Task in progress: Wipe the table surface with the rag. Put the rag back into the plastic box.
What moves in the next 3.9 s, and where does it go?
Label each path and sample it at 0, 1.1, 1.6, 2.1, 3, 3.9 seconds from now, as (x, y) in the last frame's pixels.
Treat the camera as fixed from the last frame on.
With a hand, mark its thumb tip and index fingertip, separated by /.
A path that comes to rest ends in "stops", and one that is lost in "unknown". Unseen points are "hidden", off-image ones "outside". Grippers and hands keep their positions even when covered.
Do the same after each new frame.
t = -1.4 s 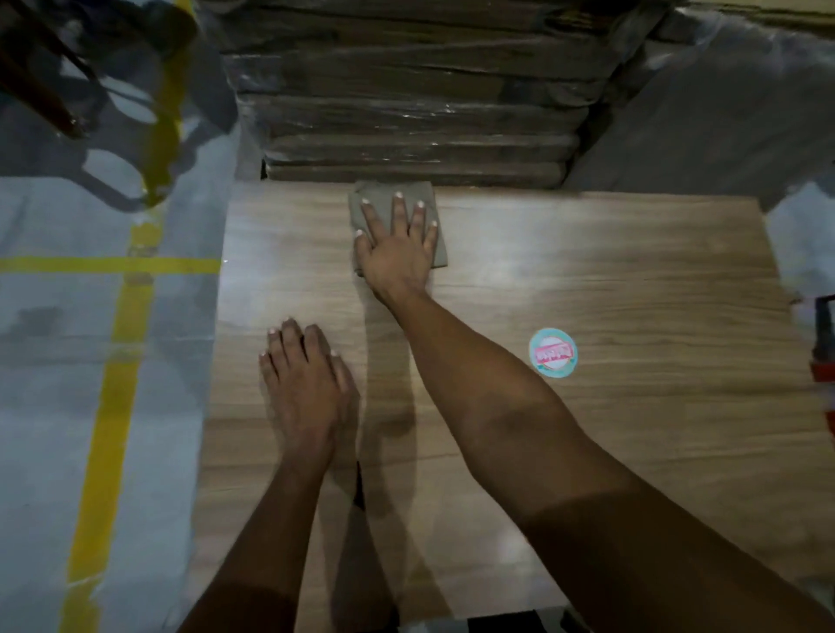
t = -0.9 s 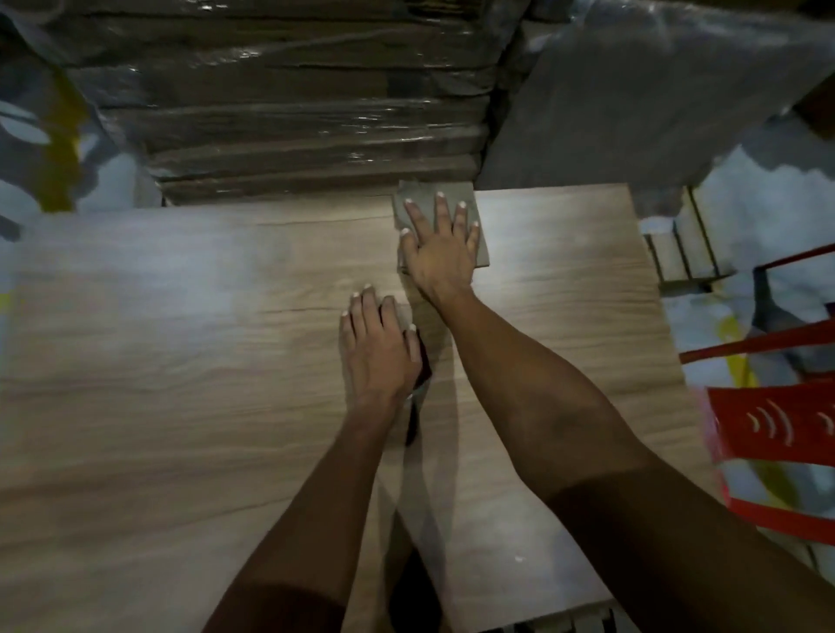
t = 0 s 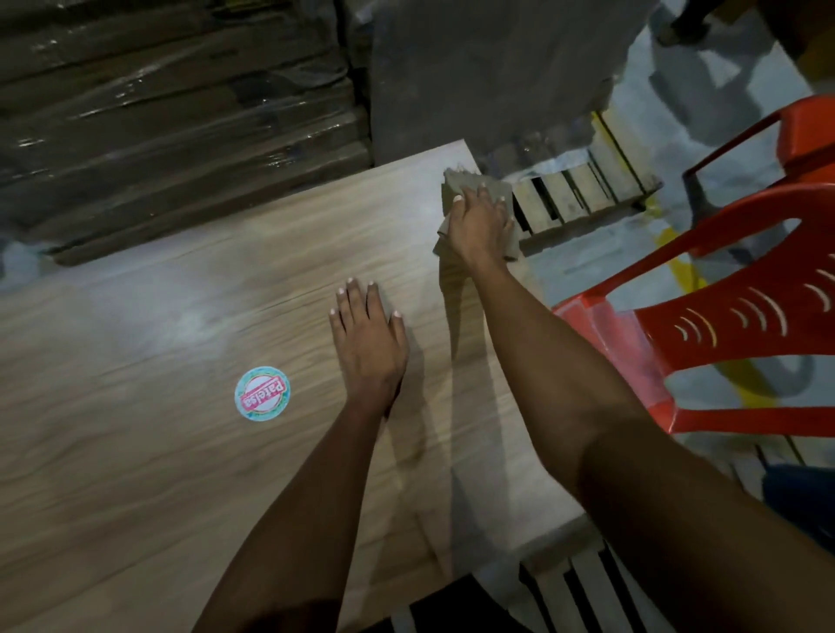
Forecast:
gray-brown rag: (478, 213) (359, 514) (470, 625) (617, 526) (734, 402) (598, 351)
left hand: (392, 313)/(368, 289) (327, 492)/(359, 501) (337, 527)/(313, 489) (458, 513)/(607, 475) (714, 428)/(686, 431) (590, 376)/(576, 349)
right hand: (461, 200)/(463, 193) (389, 534)/(401, 500) (591, 629)/outside (649, 507)/(667, 552) (763, 419)/(766, 400) (619, 365)/(611, 352)

